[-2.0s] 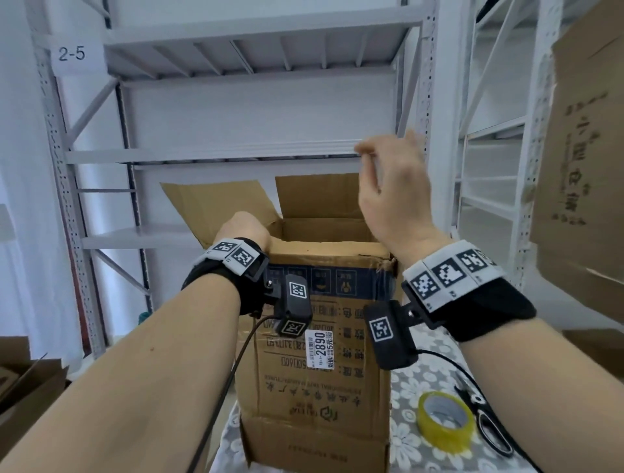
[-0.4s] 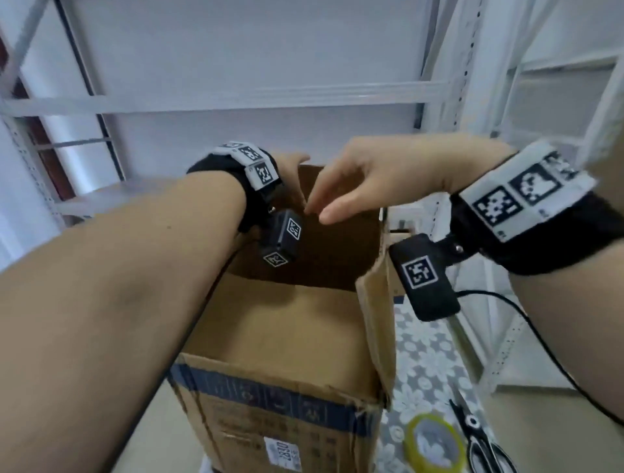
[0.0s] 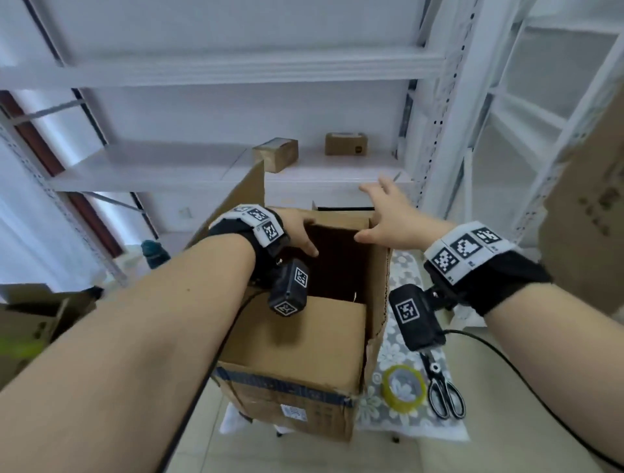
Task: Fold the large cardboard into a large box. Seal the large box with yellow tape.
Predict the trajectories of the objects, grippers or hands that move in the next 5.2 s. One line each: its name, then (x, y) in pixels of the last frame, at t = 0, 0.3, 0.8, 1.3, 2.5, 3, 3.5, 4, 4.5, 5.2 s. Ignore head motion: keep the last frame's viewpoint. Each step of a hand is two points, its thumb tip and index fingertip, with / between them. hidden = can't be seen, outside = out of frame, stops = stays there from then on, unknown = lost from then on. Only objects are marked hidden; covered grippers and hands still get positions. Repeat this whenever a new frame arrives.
large brown cardboard box: (302, 322) (299, 300) (280, 292) (292, 292) (305, 277) (305, 275) (307, 274) (311, 273) (329, 308) (329, 308)
left hand: (317, 252)/(312, 216) (313, 286)/(308, 248) (240, 175)/(226, 174) (266, 259)/(255, 258) (306, 274)/(271, 240) (311, 279)/(288, 241) (314, 258)/(277, 226) (315, 224)/(285, 211) (447, 246)/(436, 243) (438, 383)/(437, 396)
right hand: (353, 239)/(358, 186) (329, 229)/(343, 201) (328, 282)/(329, 251) (327, 284)/(345, 242) (323, 271)/(356, 235) (322, 274)/(352, 236) (330, 260)/(364, 231) (349, 247)/(369, 237) (430, 282)/(424, 276) (447, 395)/(438, 385)

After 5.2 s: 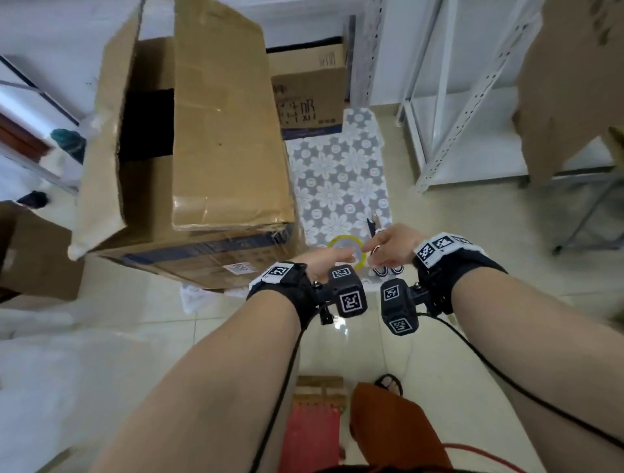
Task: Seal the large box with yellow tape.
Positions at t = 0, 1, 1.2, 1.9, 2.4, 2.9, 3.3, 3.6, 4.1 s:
yellow tape roll: (346, 252) (351, 247) (361, 212) outside outside outside outside outside outside
left hand: (361, 254)/(360, 266) (345, 259)/(354, 270) (361, 221)/(368, 238) outside outside outside outside outside outside
right hand: (370, 264)/(365, 254) (354, 247)/(345, 244) (367, 216)/(363, 210) outside outside outside outside outside outside

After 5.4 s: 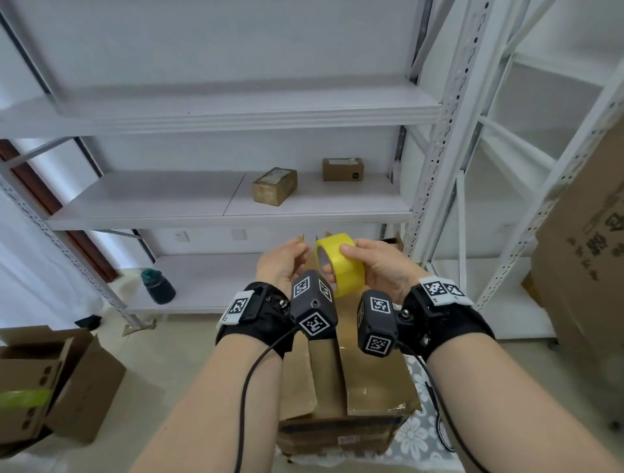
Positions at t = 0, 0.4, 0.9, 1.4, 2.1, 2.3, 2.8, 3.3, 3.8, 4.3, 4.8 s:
yellow tape roll: (340, 263) (337, 273) (332, 272) (333, 280) (340, 287) (342, 284) (347, 282) (349, 288) (353, 288) (357, 294) (356, 297)
left hand: (303, 244)/(310, 247) (334, 244)/(349, 270) (319, 248)/(325, 264) (312, 267)/(322, 273) (314, 263)/(322, 276) (317, 266)/(326, 270) (320, 262)/(327, 256) (324, 267)/(326, 267) (325, 265)/(328, 266) (326, 272)/(330, 277) (314, 257)/(323, 266)
right hand: (338, 248)/(330, 254) (333, 241)/(331, 259) (337, 240)/(331, 252) (328, 269)/(329, 247) (340, 277)/(334, 255) (348, 266)/(342, 252) (354, 257)/(345, 256) (355, 260)/(342, 265) (358, 263)/(341, 269) (360, 269)/(346, 275) (354, 270)/(347, 277)

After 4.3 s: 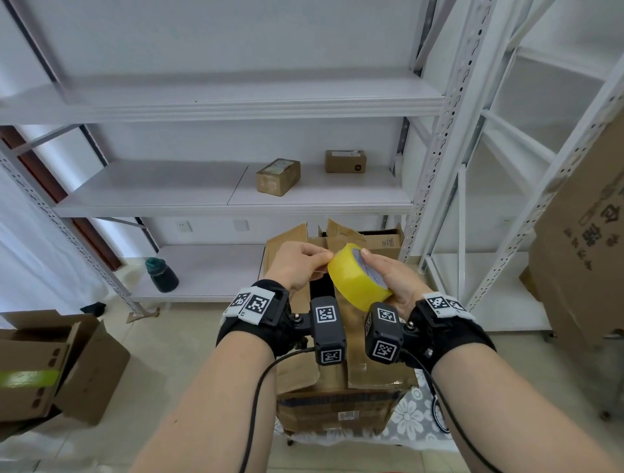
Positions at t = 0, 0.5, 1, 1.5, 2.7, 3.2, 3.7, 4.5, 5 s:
large brown cardboard box: (351, 339) (351, 339) (351, 339) (351, 339) (351, 339) (351, 339) (351, 339) (323, 305) (323, 305)
yellow tape roll: (359, 276) (358, 278) (362, 281) (344, 260) (337, 264) (358, 261) (363, 240) (340, 246) (338, 244)
left hand: (330, 255)/(333, 259) (319, 239)/(327, 247) (336, 260)/(340, 258) (312, 246)/(319, 256) (315, 247)/(311, 245) (330, 221)/(326, 220) (310, 214)/(294, 204) (297, 240)/(297, 239) (304, 243)/(302, 241)
right hand: (362, 252)/(348, 259) (356, 252)/(349, 261) (358, 254)/(350, 264) (347, 242)/(349, 248) (330, 273)/(345, 279) (347, 278)/(365, 283) (363, 265)/(372, 248) (335, 259)/(351, 250) (340, 256)/(351, 247)

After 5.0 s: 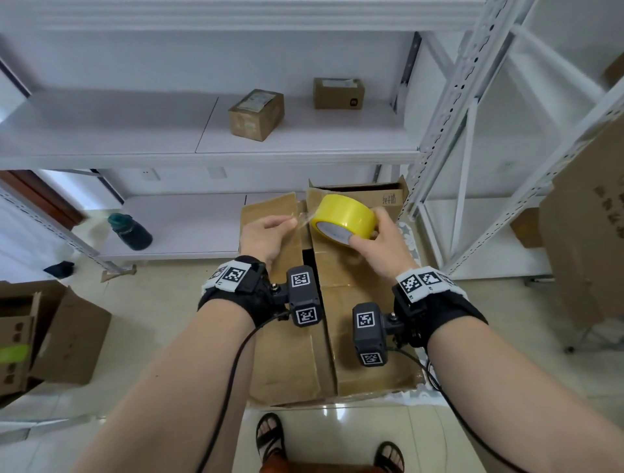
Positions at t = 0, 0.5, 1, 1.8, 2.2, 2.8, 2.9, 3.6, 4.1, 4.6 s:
large brown cardboard box: (327, 302) (324, 299) (329, 309) (331, 318) (336, 317) (337, 318) (340, 316) (332, 319) (335, 315) (341, 311)
yellow tape roll: (342, 219) (343, 217) (349, 225) (343, 242) (347, 257) (347, 260) (350, 259) (351, 268) (363, 266) (362, 261)
left hand: (297, 218)/(295, 216) (296, 211)/(294, 208) (302, 216)/(298, 214) (286, 240)/(279, 253) (288, 257)/(279, 267) (283, 263)/(275, 267) (283, 262)/(275, 274) (260, 280)/(262, 290) (276, 253)/(279, 258) (273, 270)/(277, 270)
right hand: (346, 236)/(359, 224) (348, 233)/(358, 223) (359, 240)/(369, 230) (364, 247)/(353, 236) (364, 256)/(363, 259) (357, 252)/(364, 255) (363, 247)/(362, 250) (371, 266)/(362, 247) (389, 266)/(384, 258) (391, 261)/(380, 249)

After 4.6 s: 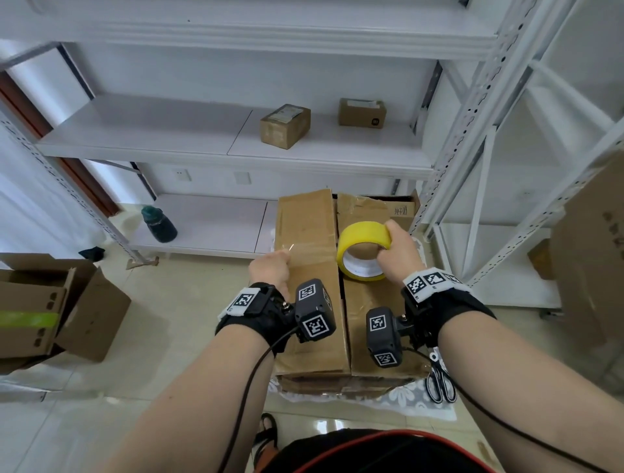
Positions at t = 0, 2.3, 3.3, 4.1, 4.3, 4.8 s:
large brown cardboard box: (341, 293) (342, 294) (341, 297) (343, 297) (346, 299) (353, 305)
yellow tape roll: (365, 251) (331, 250) (331, 252) (338, 255) (350, 254) (347, 263)
left hand: (285, 251)/(288, 251) (265, 272)/(266, 271) (271, 279)/(269, 282) (292, 250)/(288, 263) (304, 243)/(295, 266) (295, 267)/(297, 284)
right hand: (391, 254)/(382, 242) (354, 242)/(343, 234) (353, 243)/(343, 235) (352, 262)/(363, 252) (363, 259)/(373, 255) (363, 261)/(379, 241)

